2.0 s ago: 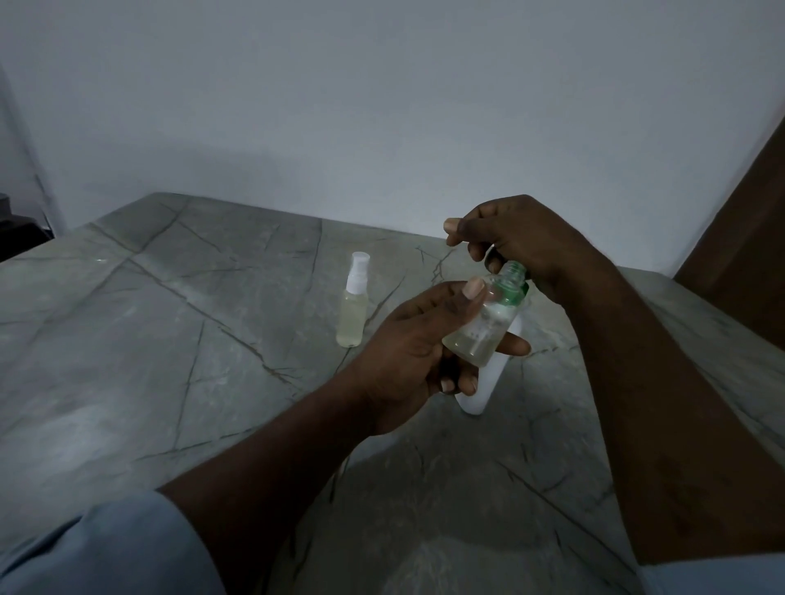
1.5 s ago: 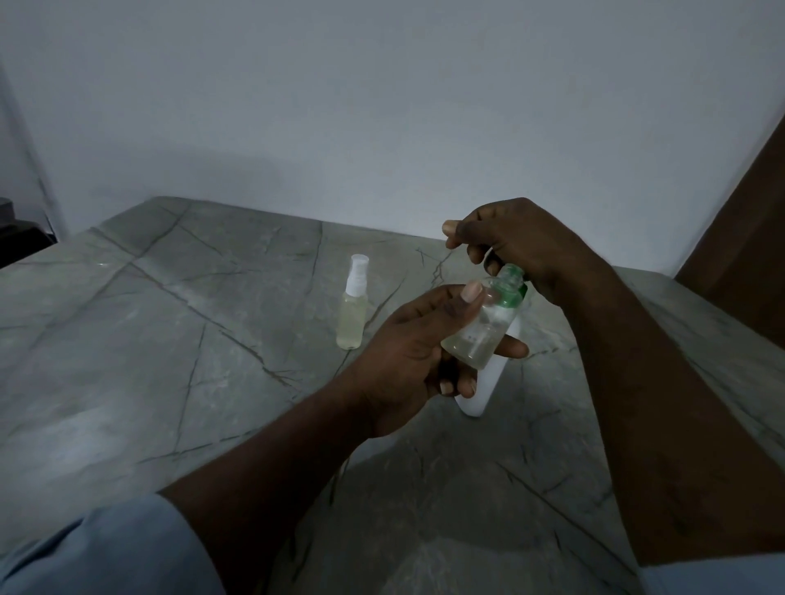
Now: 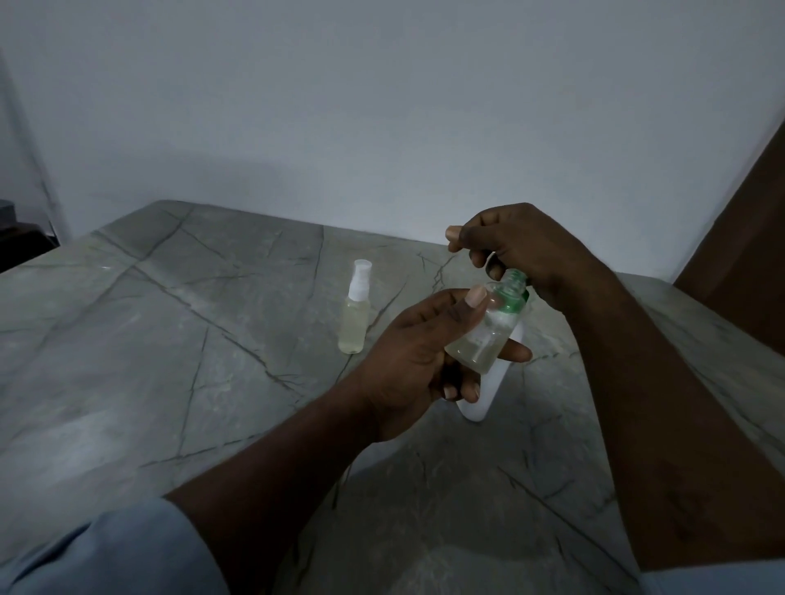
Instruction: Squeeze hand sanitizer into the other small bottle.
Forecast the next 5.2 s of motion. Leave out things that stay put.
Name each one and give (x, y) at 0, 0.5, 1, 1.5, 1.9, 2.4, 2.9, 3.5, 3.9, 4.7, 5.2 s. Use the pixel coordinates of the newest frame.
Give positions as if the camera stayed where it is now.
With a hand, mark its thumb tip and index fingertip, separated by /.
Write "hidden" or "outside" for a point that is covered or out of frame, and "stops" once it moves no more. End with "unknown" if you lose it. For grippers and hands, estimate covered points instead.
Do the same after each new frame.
right hand: (449, 229)/(454, 249) (449, 230)/(454, 250) (449, 242)/(451, 257) (450, 236)/(452, 251) (450, 228)/(455, 247) (448, 246)/(453, 257) (448, 233)/(452, 249) (452, 223)/(455, 242) (448, 242)/(450, 257) stops

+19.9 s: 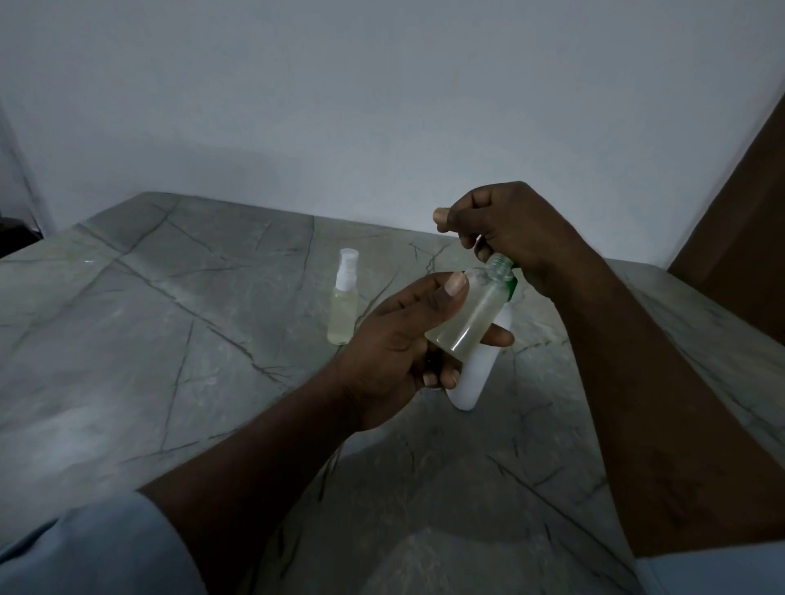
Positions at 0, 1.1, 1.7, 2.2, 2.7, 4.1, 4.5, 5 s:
right hand: (442, 213)/(447, 229) (436, 221)/(444, 239) (437, 228)/(442, 240) (437, 229)/(443, 239) (439, 216)/(444, 232) (438, 210)/(446, 231) (438, 225)/(440, 242) (438, 218)/(444, 237)

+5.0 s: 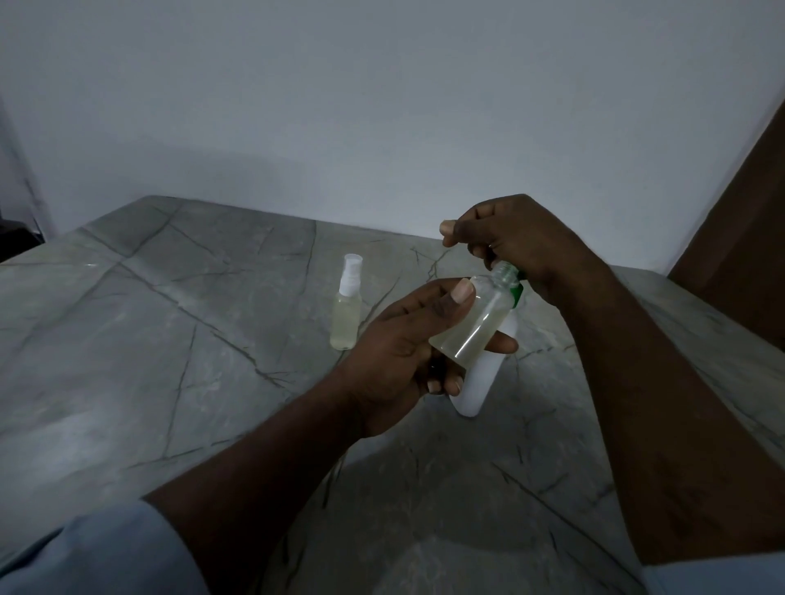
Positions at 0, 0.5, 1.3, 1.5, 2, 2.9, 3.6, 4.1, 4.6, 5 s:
right hand: (442, 225)/(448, 244) (443, 218)/(450, 237) (439, 226)/(443, 244) (440, 234)/(442, 252) (440, 233)/(442, 249) (440, 232)/(444, 250) (440, 229)/(446, 247) (437, 237)/(440, 252) (438, 243)/(445, 253) (443, 222)/(451, 239)

